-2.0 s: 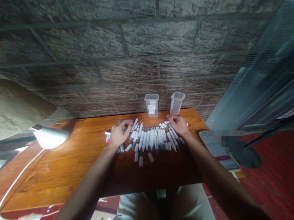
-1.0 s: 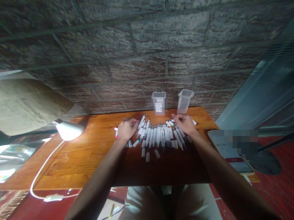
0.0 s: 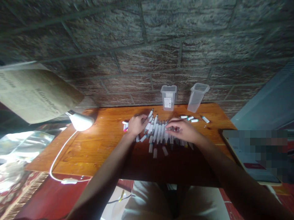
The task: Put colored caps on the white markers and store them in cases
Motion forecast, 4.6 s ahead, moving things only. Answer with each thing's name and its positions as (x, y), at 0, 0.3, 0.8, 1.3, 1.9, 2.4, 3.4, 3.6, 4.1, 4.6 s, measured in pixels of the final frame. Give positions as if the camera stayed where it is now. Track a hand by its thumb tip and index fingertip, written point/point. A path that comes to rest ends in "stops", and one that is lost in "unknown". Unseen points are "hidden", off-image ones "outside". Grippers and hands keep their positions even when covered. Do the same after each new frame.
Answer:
white cap with green end: hidden hidden hidden (138, 125) (138, 125) (137, 127) (130, 127) (129, 127) (129, 127) (133, 126)
left hand: (148, 119)/(148, 119) (147, 121)/(148, 119) (146, 122)/(147, 124) (141, 119)/(142, 117) (140, 116)/(144, 115) (138, 128)/(141, 124) (133, 128)/(135, 126) (131, 128)/(133, 125) (131, 129)/(134, 125) (129, 124)/(131, 120)
right hand: (166, 132)/(165, 130) (166, 133)/(165, 135) (166, 134)/(166, 136) (167, 132)/(166, 133) (169, 127)/(169, 129) (169, 125)/(170, 128) (169, 124)/(173, 129) stops

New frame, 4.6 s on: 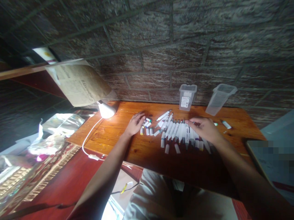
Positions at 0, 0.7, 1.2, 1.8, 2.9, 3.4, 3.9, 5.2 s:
white marker: (163, 116) (163, 116) (163, 116) (165, 114) (147, 109) (127, 116) (123, 120) (124, 119)
white cap with green end: (148, 120) (155, 122) (155, 123) (155, 123) (155, 123) (155, 123) (155, 123) hidden
left hand: (145, 118)/(146, 114) (152, 121)/(154, 120) (164, 113)/(162, 113) (166, 116)/(164, 117) (148, 111)/(150, 108) (131, 117)/(128, 115) (130, 114)/(129, 113) (161, 119)/(161, 121)

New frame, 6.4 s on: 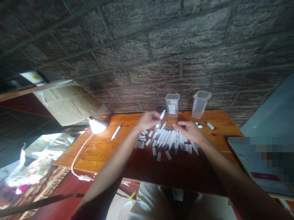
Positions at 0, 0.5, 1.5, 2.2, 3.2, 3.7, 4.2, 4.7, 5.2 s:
white marker: (161, 119) (178, 128) (177, 126) (120, 130) (117, 133) stops
white marker with yellow tip: (163, 128) (163, 128) (163, 128) (163, 128) (163, 128) (163, 128) (163, 128) (163, 128) (155, 131)
left hand: (160, 122)/(160, 120) (176, 129)/(179, 126) (177, 128)/(176, 121) (123, 130)/(122, 129) (119, 132)/(118, 132) (119, 133)/(118, 133) (119, 132)/(117, 132) (158, 127)/(157, 128) (157, 133)/(155, 132)
right hand: (173, 125)/(176, 131) (178, 120)/(175, 121) (177, 123)/(175, 122) (176, 123)/(173, 122) (177, 120)/(175, 121) stops

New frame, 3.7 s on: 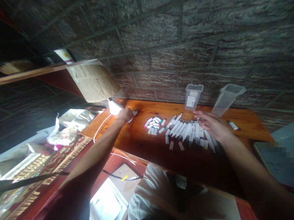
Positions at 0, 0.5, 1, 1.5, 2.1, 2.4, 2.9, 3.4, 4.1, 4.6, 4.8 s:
white marker with yellow tip: (171, 122) (171, 122) (171, 122) (171, 120) (174, 115) (192, 111) (205, 117) (202, 119) (180, 113) (135, 116) (136, 116)
left hand: (133, 117)/(132, 116) (133, 116)/(131, 116) (173, 117)/(171, 118) (171, 122)/(168, 121) (174, 119)/(169, 120) (188, 116)/(185, 114) (194, 125)/(199, 124) (191, 117)/(189, 115) (176, 120)/(176, 115) (134, 118)/(135, 117) (135, 119)/(136, 118)
right hand: (198, 112)/(195, 112) (199, 112)/(195, 112) (200, 111)/(196, 112) (200, 111)/(195, 112) (201, 110)/(196, 111) (196, 114)/(190, 115) (199, 112)/(195, 121) (198, 110)/(198, 119) (194, 113)/(191, 116) stops

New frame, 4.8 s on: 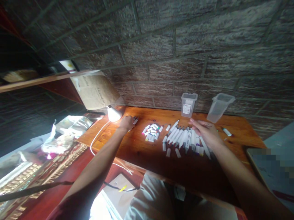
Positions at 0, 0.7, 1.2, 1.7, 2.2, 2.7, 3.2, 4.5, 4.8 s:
white marker: (174, 126) (174, 126) (174, 126) (174, 126) (174, 126) (175, 125) (183, 109) (163, 115) (136, 123)
left hand: (134, 126)/(134, 125) (133, 123)/(130, 122) (134, 123)/(130, 122) (138, 119)/(134, 119) (175, 123)/(172, 126) (176, 125)/(173, 127) (181, 110)/(179, 108) (162, 120)/(162, 116) (136, 123)/(137, 123)
right hand: (190, 120)/(188, 123) (192, 119)/(189, 123) (191, 120)/(189, 123) (191, 119)/(189, 123) (192, 119)/(189, 122) (192, 118)/(189, 122) (185, 125)/(180, 130) (187, 123)/(183, 124) (187, 124)/(183, 126)

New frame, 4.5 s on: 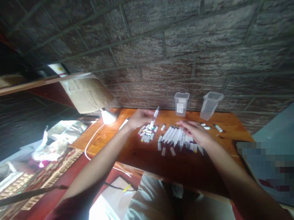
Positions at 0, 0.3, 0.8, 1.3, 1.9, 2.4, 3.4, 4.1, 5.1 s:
white marker: (155, 116) (130, 125) (130, 124) (129, 123) (130, 122) (129, 125) (129, 125) (129, 125) hidden
white marker: (167, 133) (167, 133) (167, 133) (167, 133) (167, 133) (166, 133) (172, 125) (175, 123) (141, 119)
left hand: (155, 120)/(155, 116) (131, 124)/(132, 124) (130, 125)/(128, 125) (128, 125)/(127, 126) (131, 124)/(128, 125) (168, 132)/(166, 134) (173, 126)/(171, 128) (176, 129)/(177, 126) (143, 120)/(142, 121)

